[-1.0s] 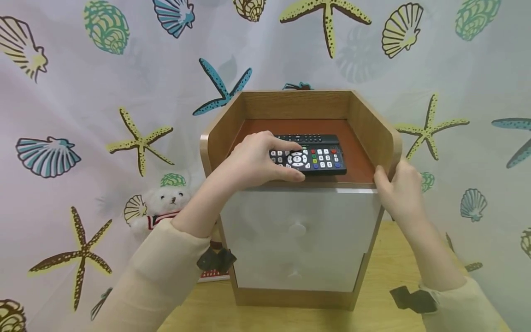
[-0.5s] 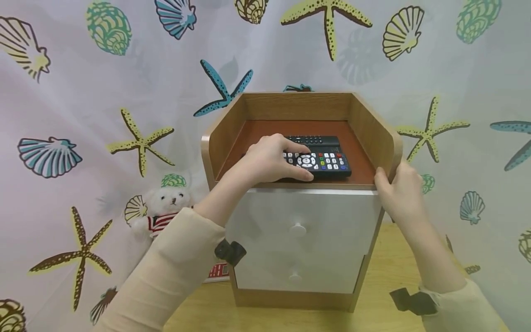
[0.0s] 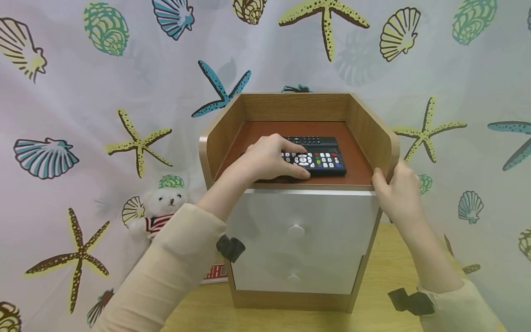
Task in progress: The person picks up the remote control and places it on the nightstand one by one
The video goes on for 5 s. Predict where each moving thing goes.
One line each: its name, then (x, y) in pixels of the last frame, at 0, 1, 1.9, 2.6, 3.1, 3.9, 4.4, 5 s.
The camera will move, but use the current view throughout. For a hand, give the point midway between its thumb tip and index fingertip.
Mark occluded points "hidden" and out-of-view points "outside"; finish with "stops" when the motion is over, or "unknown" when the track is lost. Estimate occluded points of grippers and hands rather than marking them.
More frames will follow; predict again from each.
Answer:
left hand: (290, 162) (289, 159) (256, 154) (190, 192) (174, 215) (189, 238) (200, 251) (210, 254)

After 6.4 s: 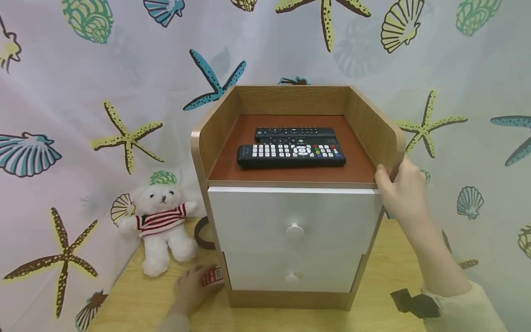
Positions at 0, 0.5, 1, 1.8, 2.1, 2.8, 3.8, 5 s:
red and white remote: (206, 278) (205, 280) (203, 279) (172, 278) (166, 279) (161, 283) (234, 240) (294, 169)
left hand: (211, 262) (210, 263) (205, 265) (181, 262) (176, 262) (175, 264) (246, 234) (293, 171)

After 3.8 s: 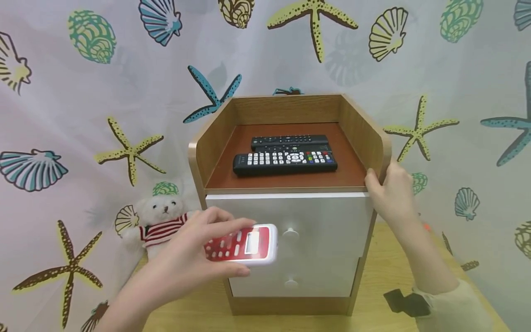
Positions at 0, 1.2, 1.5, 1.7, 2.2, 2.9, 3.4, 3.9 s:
large black remote with white and colored buttons: (285, 161) (285, 161) (285, 161) (285, 161) (284, 151) (284, 145) stops
red and white remote: (229, 245) (287, 176) (287, 172) (285, 172) (288, 167) (286, 162) stops
slim black remote with green button: (292, 148) (292, 148) (292, 148) (292, 148) (292, 140) (291, 136) stops
left hand: (242, 240) (287, 177) (286, 172) (286, 172) (284, 169) (287, 164) (283, 160) (262, 147)

